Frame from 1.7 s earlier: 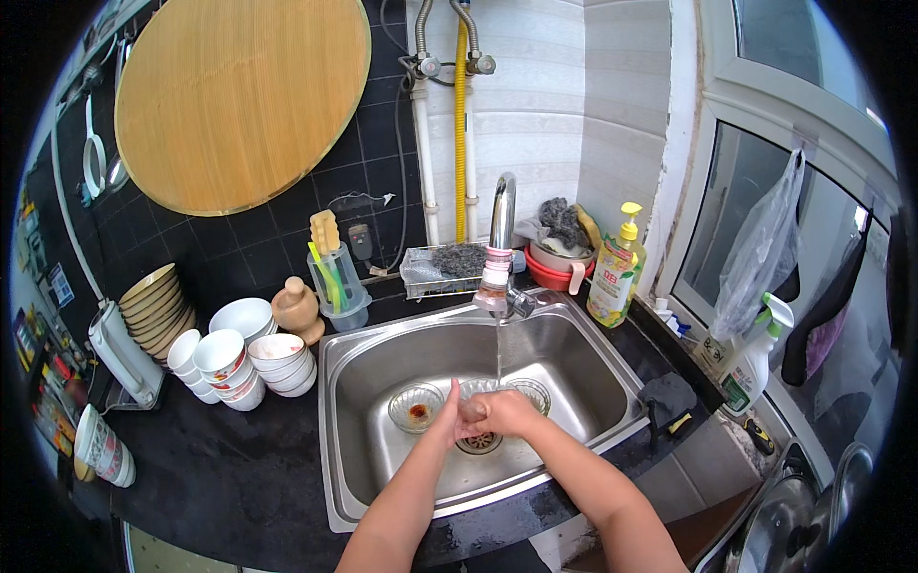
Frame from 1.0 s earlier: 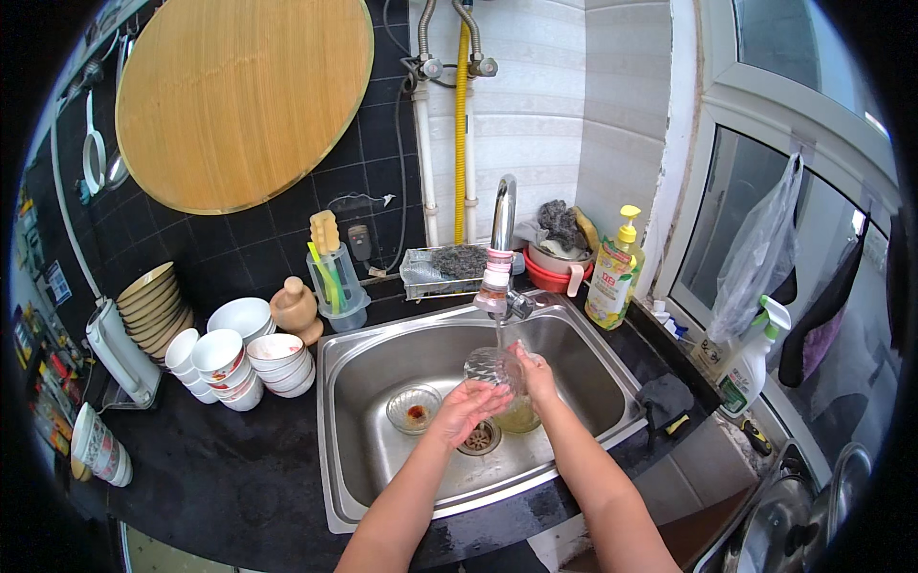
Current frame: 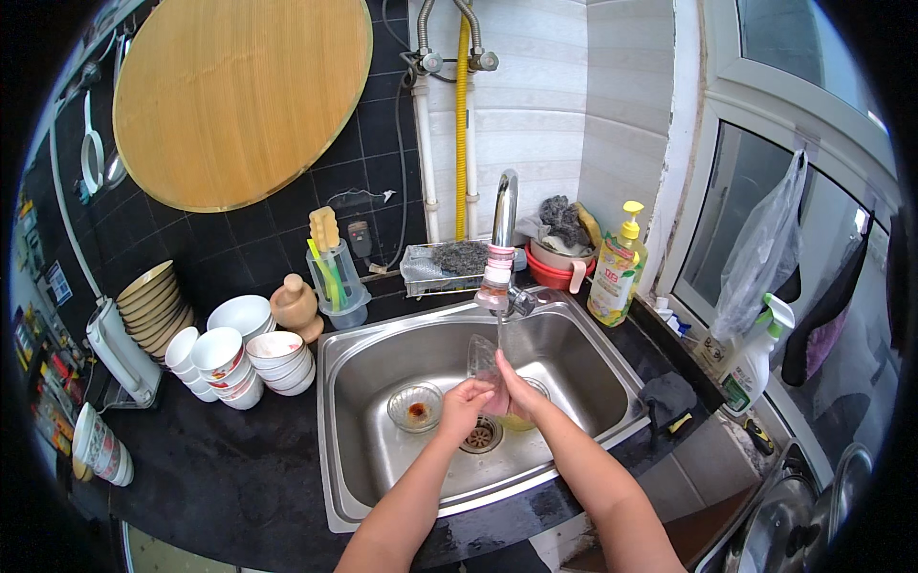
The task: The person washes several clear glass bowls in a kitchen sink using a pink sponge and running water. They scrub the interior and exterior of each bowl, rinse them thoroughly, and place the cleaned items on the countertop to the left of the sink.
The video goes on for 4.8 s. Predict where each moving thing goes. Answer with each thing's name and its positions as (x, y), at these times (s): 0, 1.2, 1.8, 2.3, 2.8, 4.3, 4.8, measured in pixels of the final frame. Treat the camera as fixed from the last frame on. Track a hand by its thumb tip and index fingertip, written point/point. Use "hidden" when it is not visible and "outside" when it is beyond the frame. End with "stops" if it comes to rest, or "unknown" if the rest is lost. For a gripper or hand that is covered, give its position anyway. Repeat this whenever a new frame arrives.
clear ribbed glass bowl: (485, 365) (523, 399) stops
clear ribbed glass bowl: (416, 405) (416, 405) (418, 406) (440, 382) (469, 377) (497, 409) (483, 374)
pink sponge: (496, 390) (547, 374) (537, 364) (526, 366) (471, 398) (489, 395) (488, 389)
left hand: (491, 393)/(493, 389) (401, 416)/(388, 426) (410, 416)/(408, 424) (436, 391)/(430, 398) (457, 393)/(453, 405) (481, 418)/(487, 401) (466, 391)/(454, 365)
right hand: (499, 353)/(477, 370) (543, 377)/(552, 377) (535, 365)/(544, 360) (523, 360)/(536, 350) (480, 422)/(464, 392) (493, 389)/(493, 376) (478, 399)/(491, 394)

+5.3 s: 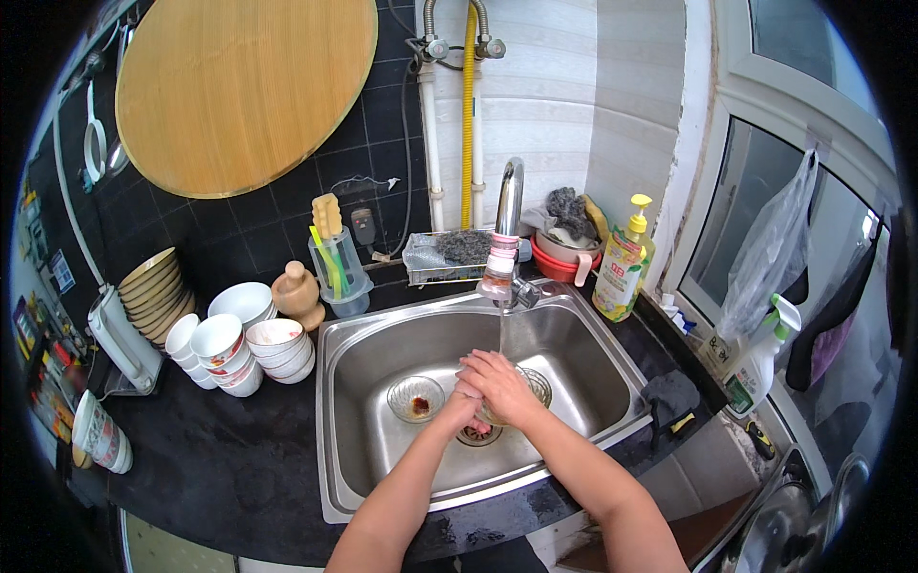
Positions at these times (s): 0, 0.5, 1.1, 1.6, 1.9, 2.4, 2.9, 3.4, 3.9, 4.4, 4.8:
clear ribbed glass bowl: (488, 397) (480, 369) (469, 397) (503, 368) (482, 361) (494, 367) (480, 366) (523, 390) stops
clear ribbed glass bowl: (416, 398) (416, 398) (416, 398) (416, 398) (416, 398) (416, 398) (416, 398) (416, 398) (416, 398) (451, 376) (477, 381)
pink sponge: (470, 381) (470, 363) (467, 400) (525, 362) (502, 347) (497, 341) (505, 382) (548, 372) (554, 357) (513, 351) (488, 373)
left hand: (479, 404)/(481, 379) (461, 364)/(466, 364) (454, 369)/(477, 397) (487, 385)/(492, 382) (486, 378)/(486, 375) (500, 391)/(501, 384) (487, 395)/(487, 398) (437, 387)/(427, 385) (411, 413)/(407, 421) (435, 383)/(429, 389) (464, 383)/(463, 376)
right hand: (482, 387)/(467, 367) (478, 385)/(472, 356) (462, 416)/(475, 396) (531, 333)/(518, 343) (508, 345)/(507, 344) (503, 345)/(498, 337) (505, 369)/(512, 365) (547, 376)/(554, 377) (551, 360)/(564, 359) (507, 356)/(512, 341) (483, 422)/(483, 380)

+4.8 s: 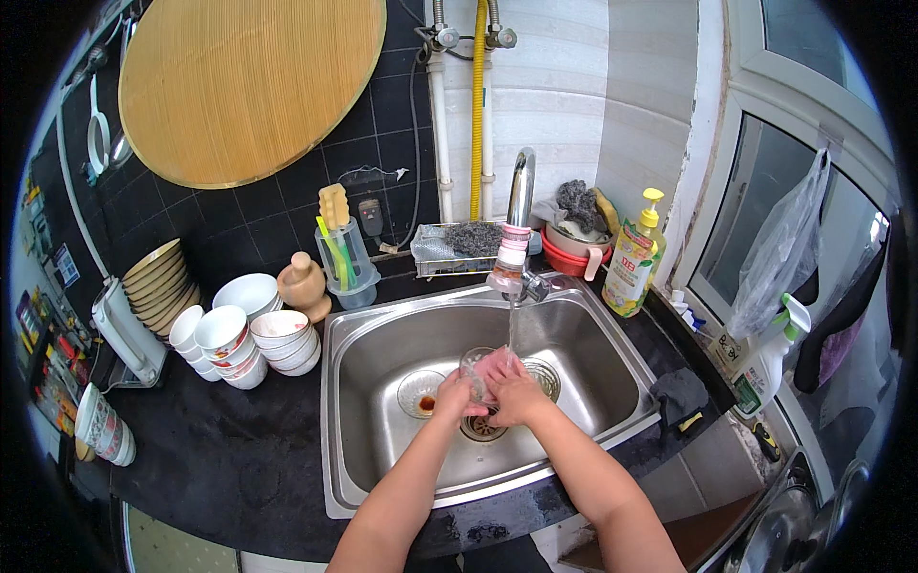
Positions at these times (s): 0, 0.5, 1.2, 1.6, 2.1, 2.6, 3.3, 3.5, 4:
clear ribbed glass bowl: (483, 377) (492, 376) (501, 391) (481, 366) (505, 373) (486, 369) (506, 362) (506, 361) (481, 369)
pink sponge: (495, 368) (494, 364) (494, 370) (497, 391) (476, 360) (480, 374) (524, 359) (526, 360) (466, 352)
left hand: (471, 378)/(469, 370) (474, 373)/(480, 372) (479, 382)/(486, 379) (458, 372)/(452, 354) (486, 382)/(487, 366) (460, 362)/(469, 363) (482, 364)/(496, 372) (493, 373)/(494, 371) (490, 377)/(487, 369)
right hand: (489, 418)/(490, 375) (489, 389)/(485, 381) (500, 371)/(506, 362) (498, 384)/(510, 394) (488, 378)/(478, 364) (475, 408)/(472, 376) (534, 326)/(516, 337) (538, 334)/(526, 340) (474, 372)/(468, 358)

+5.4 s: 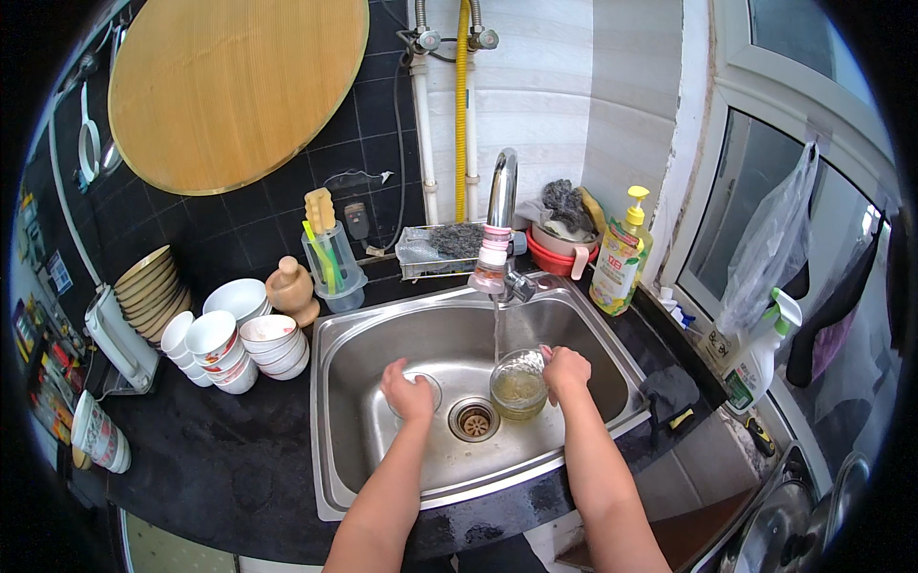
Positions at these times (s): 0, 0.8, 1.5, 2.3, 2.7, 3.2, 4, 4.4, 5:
clear ribbed glass bowl: (416, 394) (426, 399) (471, 361) (484, 375) (488, 382) (487, 359) (493, 363) (476, 362) (496, 360)
pink sponge: (546, 357) (541, 337) (485, 354) (483, 365) (486, 355) (501, 364) (463, 349) (467, 364) (501, 355)
left hand: (417, 376)/(402, 363) (421, 406)/(419, 406) (459, 376)/(442, 352) (473, 383)/(472, 362) (472, 386)/(480, 372) (470, 379)/(458, 344) (482, 382)/(474, 351) (459, 375)/(464, 361) (464, 353)/(487, 363)
right hand: (545, 356)/(553, 364) (538, 336)/(547, 326) (486, 374)/(482, 351) (490, 391)/(481, 376) (500, 370)/(495, 355) (503, 359)/(518, 362) (479, 376)/(468, 348) (474, 400)/(472, 368) (515, 328)/(505, 333)

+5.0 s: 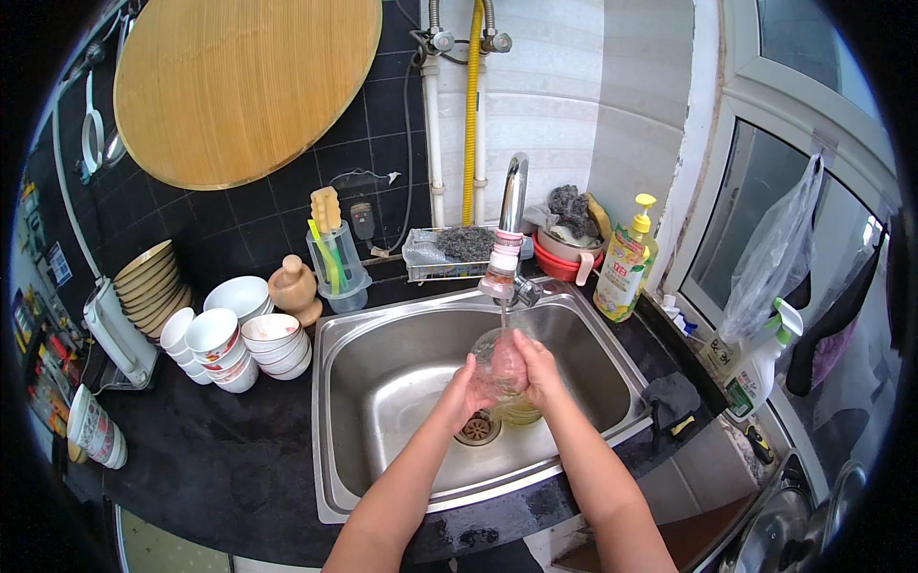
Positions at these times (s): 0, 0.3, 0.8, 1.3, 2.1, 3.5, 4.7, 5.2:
clear ribbed glass bowl: (501, 364) (502, 361) (472, 369) (495, 353) (490, 358) (519, 359) (502, 350) (491, 367)
pink sponge: (506, 360) (532, 346) (459, 356) (511, 353) (555, 349) (568, 423) stops
left hand: (468, 357)/(491, 367) (489, 373)/(492, 367) (473, 371)/(466, 353) (489, 372)/(488, 365) (494, 380)/(494, 375) (513, 394)/(516, 386) (468, 360)/(468, 365) (474, 370)/(468, 362)
right hand: (520, 333)/(510, 337) (536, 328)/(527, 334) (471, 379)/(465, 360) (519, 331)/(499, 335) (564, 344)/(565, 343) (512, 338)/(512, 338) (496, 368)/(494, 359) (496, 404)/(475, 374)

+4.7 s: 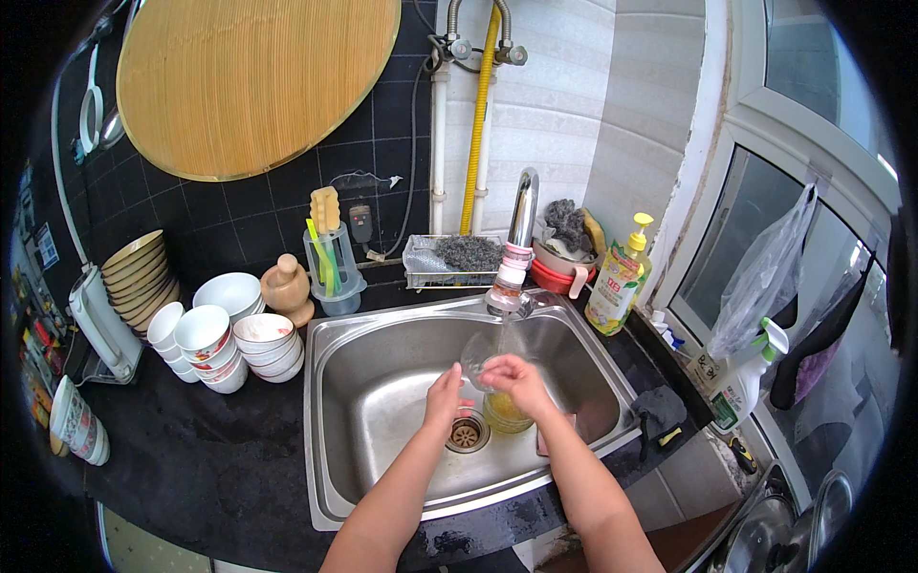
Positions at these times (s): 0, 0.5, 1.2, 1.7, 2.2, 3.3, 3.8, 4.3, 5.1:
clear ribbed glass bowl: (509, 403) (509, 403) (509, 403) (510, 402) (507, 385) (488, 372) (487, 373) (494, 364) (507, 366)
clear ribbed glass bowl: (491, 360) (479, 375) (476, 400) (427, 388) (404, 385) (315, 402) (269, 424) (264, 430) (264, 430)
left hand: (459, 368)/(456, 373) (463, 379)/(457, 371) (453, 398)/(466, 404) (421, 390)/(408, 371) (397, 403)/(396, 366) (287, 411)/(286, 395) (258, 441)/(250, 429) (232, 425)/(212, 413) (493, 380)/(490, 378)
right hand: (487, 377)/(485, 369) (485, 412)/(464, 382) (499, 421)/(503, 411) (496, 408)/(494, 406) (514, 362)/(505, 367) (511, 357)/(502, 357) (516, 355)/(506, 355) (526, 353)/(516, 352) (525, 347)/(512, 351)

